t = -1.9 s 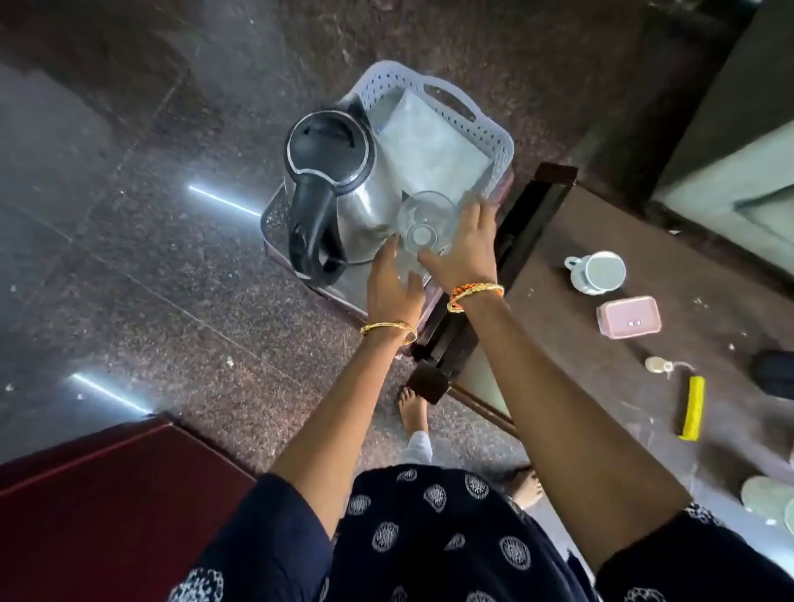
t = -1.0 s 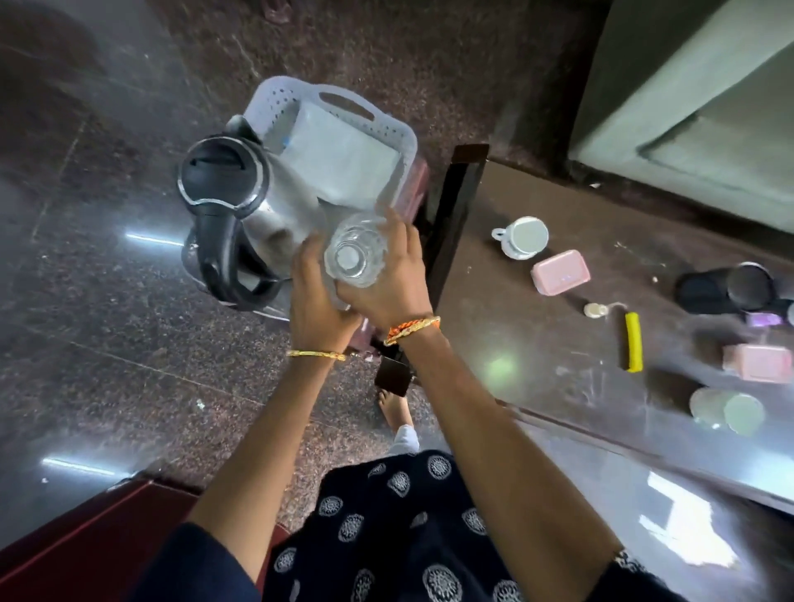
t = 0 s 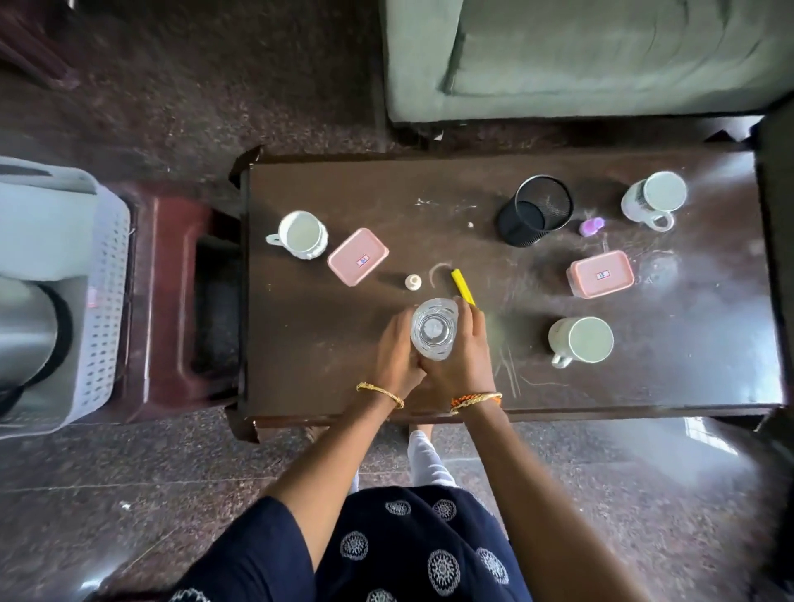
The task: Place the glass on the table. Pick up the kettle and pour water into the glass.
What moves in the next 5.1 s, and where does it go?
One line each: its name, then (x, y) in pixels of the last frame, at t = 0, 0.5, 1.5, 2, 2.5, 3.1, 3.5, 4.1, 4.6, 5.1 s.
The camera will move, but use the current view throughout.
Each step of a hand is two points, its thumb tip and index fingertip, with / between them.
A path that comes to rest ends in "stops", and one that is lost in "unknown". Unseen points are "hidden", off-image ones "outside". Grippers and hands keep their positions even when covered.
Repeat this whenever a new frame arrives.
steel kettle with black handle: (25, 338) (25, 338) (25, 338) (25, 338) (25, 338) (3, 284) (89, 310) (407, 382) (501, 398) (507, 399)
left hand: (422, 356)/(417, 316) (429, 356)/(416, 308) (406, 340)/(413, 318) (142, 369)/(135, 357) outside outside outside (310, 390)/(343, 403) (431, 378)/(453, 398) (436, 385)/(468, 403)
right hand: (416, 351)/(453, 301) (418, 341)/(456, 298) (413, 345)/(451, 291) (222, 335)/(228, 335) outside outside outside (399, 451)/(391, 513) (504, 369)/(514, 418) (484, 342)/(505, 396)

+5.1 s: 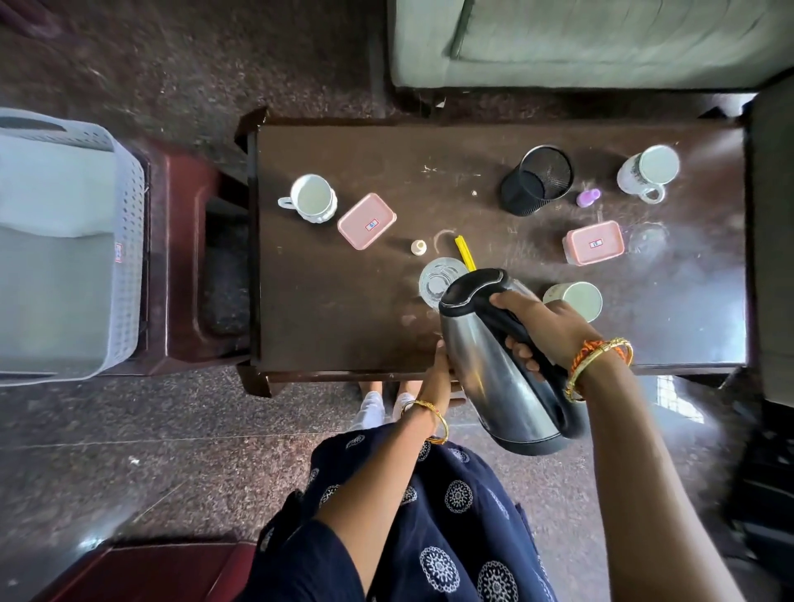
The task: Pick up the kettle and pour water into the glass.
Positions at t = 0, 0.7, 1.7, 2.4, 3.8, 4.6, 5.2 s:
steel kettle with black handle: (502, 357) (497, 360) (499, 368) (504, 376) (505, 375) (497, 378) (407, 371)
left hand: (440, 342)/(469, 358) (435, 342)/(465, 361) (433, 343)/(461, 362) (440, 344)/(461, 362) (442, 349)/(460, 363) (432, 308)/(443, 342) (353, 309)/(392, 340)
right hand: (492, 296)/(510, 343) (473, 294)/(493, 345) (486, 297)/(502, 350) (493, 298)/(505, 349) (493, 293)/(507, 344) (527, 388)/(537, 445) (433, 382)/(458, 421)

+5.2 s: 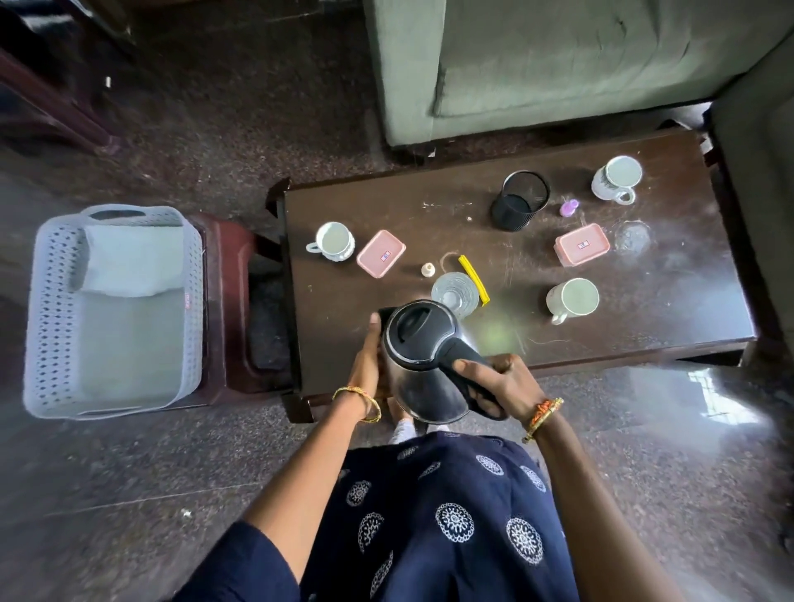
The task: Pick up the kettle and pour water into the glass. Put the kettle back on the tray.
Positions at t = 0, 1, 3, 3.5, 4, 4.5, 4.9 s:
steel kettle with black handle: (429, 360) (148, 305) (114, 310) (118, 348) stops
left hand: (379, 315)/(413, 342) (30, 398)/(49, 384) unknown
right hand: (450, 360)/(478, 398) (41, 340)/(128, 359) (5, 416)/(29, 409) (201, 330)/(219, 351) (460, 302)/(468, 311) (458, 321)/(465, 276) (449, 322)/(461, 273)

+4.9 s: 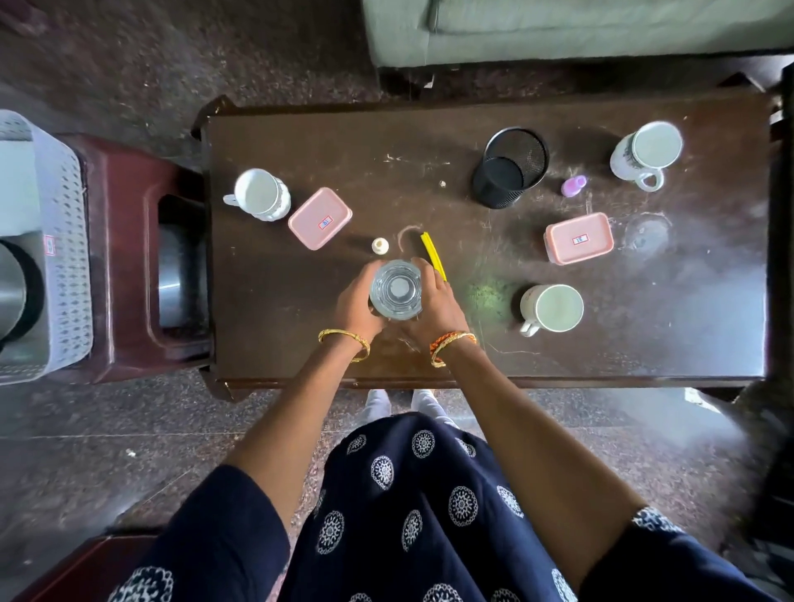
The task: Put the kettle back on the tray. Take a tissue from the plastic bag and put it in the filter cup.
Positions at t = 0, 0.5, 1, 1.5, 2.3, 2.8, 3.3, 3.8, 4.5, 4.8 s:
clear drinking glass: (397, 289) (404, 277) (420, 167) (423, 160) stops
plastic zip bag with blue seal: (17, 189) (17, 189) (17, 189) (17, 189) (17, 189) (17, 189) outside outside (340, 325) (362, 335)
left hand: (404, 310)/(390, 264) (400, 300)/(395, 252) (414, 195)/(418, 141) (423, 188)/(413, 136) (354, 195)/(361, 193) (33, 220)/(43, 223) (14, 213)/(23, 234) outside (294, 304)/(272, 263) (318, 309)/(317, 281)
right hand: (388, 321)/(414, 259) (384, 303)/(414, 251) (399, 188)/(433, 145) (407, 182)/(442, 134) (418, 193)/(414, 199) (50, 183)/(60, 195) (15, 191)/(20, 129) outside (392, 307)/(383, 302) (413, 316)/(419, 307)

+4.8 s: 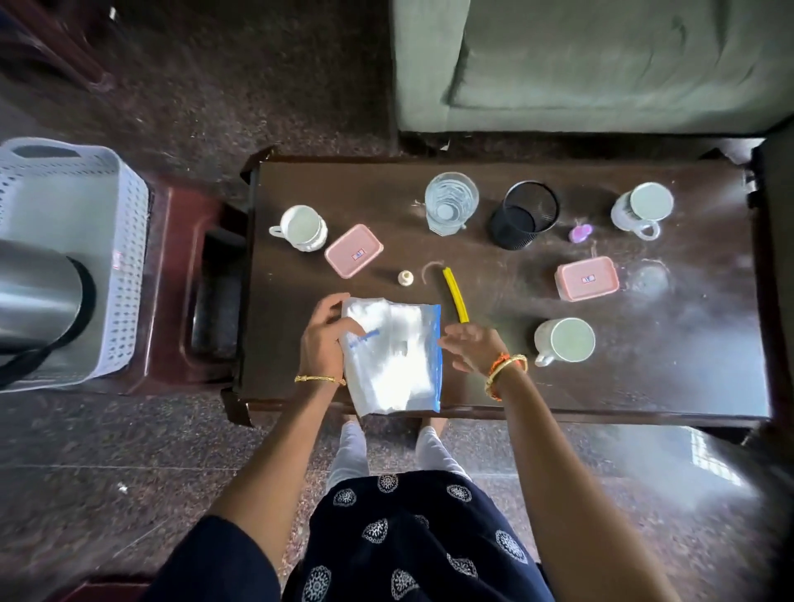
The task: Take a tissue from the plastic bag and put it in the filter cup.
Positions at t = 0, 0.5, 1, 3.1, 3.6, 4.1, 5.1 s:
plastic zip bag with blue seal: (392, 356) (406, 352) (408, 350) (387, 321) (397, 334) (404, 333) (347, 344)
left hand: (357, 327)/(355, 303) (357, 326)/(359, 326) (430, 312)/(407, 320) (358, 336)/(352, 320) (365, 335)/(361, 328) (373, 341)/(372, 332) (322, 356)/(301, 354)
right hand: (440, 341)/(444, 334) (447, 346)/(442, 330) (409, 339)/(415, 320) (420, 304)/(416, 316) (447, 323)/(444, 331) (455, 329)/(461, 322) (495, 312)/(498, 306)

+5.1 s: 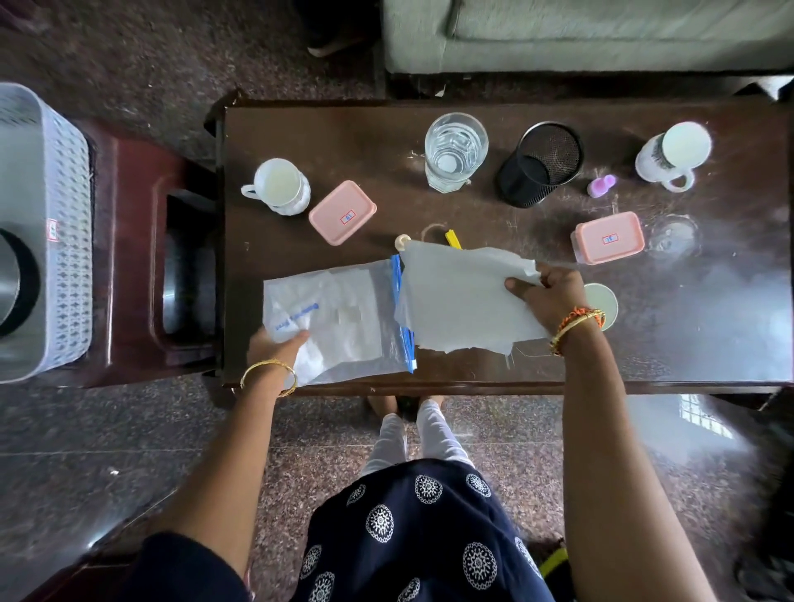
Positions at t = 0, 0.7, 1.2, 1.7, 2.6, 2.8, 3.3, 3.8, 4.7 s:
plastic zip bag with blue seal: (337, 320) (321, 323) stops
white tissue: (469, 298) (465, 282) (427, 305) (427, 316) (423, 301) (432, 312) (420, 301) (422, 304) (523, 275)
left hand: (310, 334)/(286, 333) (414, 269)/(411, 274) (402, 260)/(407, 273) (387, 258)/(401, 267) (413, 302)/(413, 281) (400, 292)/(405, 277) (394, 300)/(398, 282) (389, 303)/(393, 288) (462, 278)/(493, 260)
right hand: (506, 279)/(509, 272) (499, 279)/(502, 273) (482, 258)/(487, 251) (450, 256)/(441, 250) (444, 242)/(452, 248) (428, 289)/(443, 293) (438, 296)/(434, 286) (441, 304)/(439, 294) (563, 266)/(552, 257)

